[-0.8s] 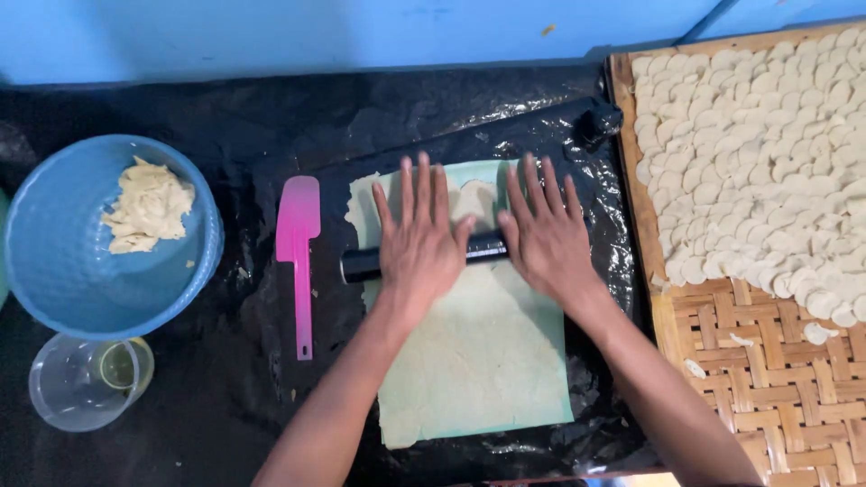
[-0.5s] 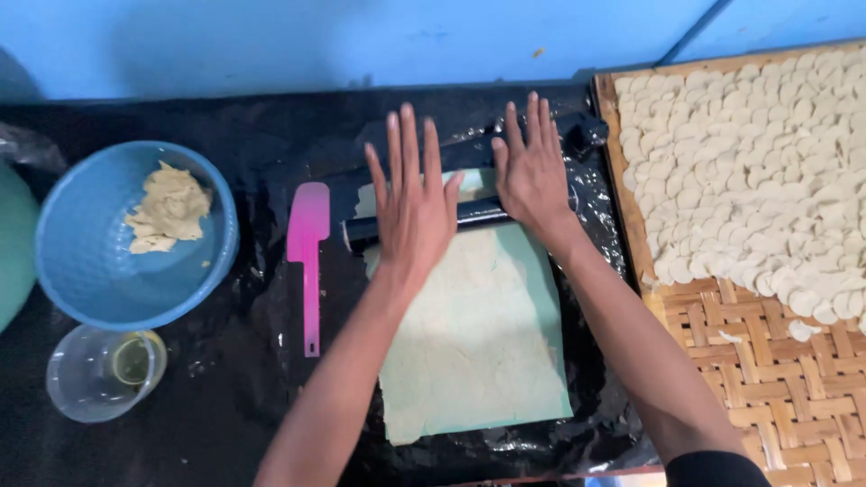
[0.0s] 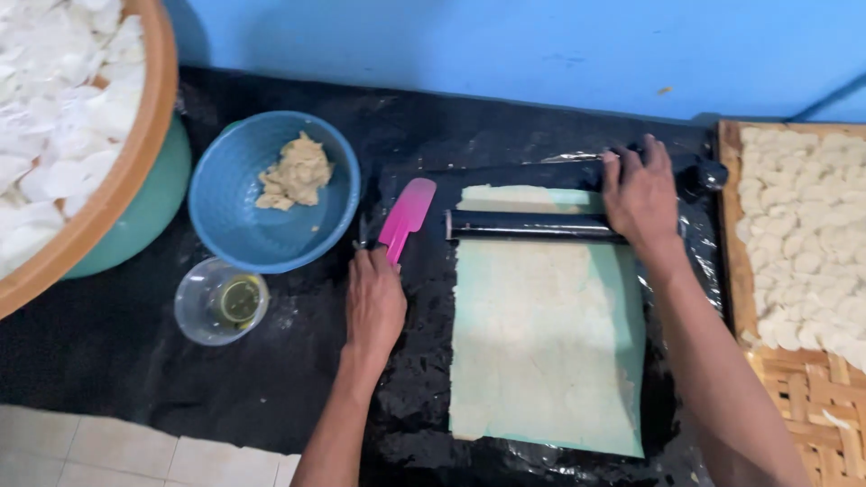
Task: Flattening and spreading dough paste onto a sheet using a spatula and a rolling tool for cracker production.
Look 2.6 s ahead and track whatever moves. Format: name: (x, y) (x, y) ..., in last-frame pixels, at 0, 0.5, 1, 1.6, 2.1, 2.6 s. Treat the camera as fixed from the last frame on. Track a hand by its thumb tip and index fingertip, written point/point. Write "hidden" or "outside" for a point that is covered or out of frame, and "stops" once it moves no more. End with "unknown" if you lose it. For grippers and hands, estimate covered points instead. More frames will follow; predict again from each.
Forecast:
pink spatula: (398, 239) (249, 238) (247, 221) (294, 218) (329, 222) (521, 309)
small dollop of dough: hidden hidden hidden (347, 189) (391, 168) (589, 291)
left hand: (394, 266)/(385, 260) (249, 244)/(238, 239) (243, 238)/(247, 229) (297, 200)/(284, 235) (325, 196)/(307, 248) (527, 294)/(501, 319)
right hand: (610, 158)/(621, 150) (605, 166)/(617, 163) (606, 168)/(619, 168) (608, 169)/(620, 165) (608, 157)/(614, 160) (602, 156)/(610, 164)

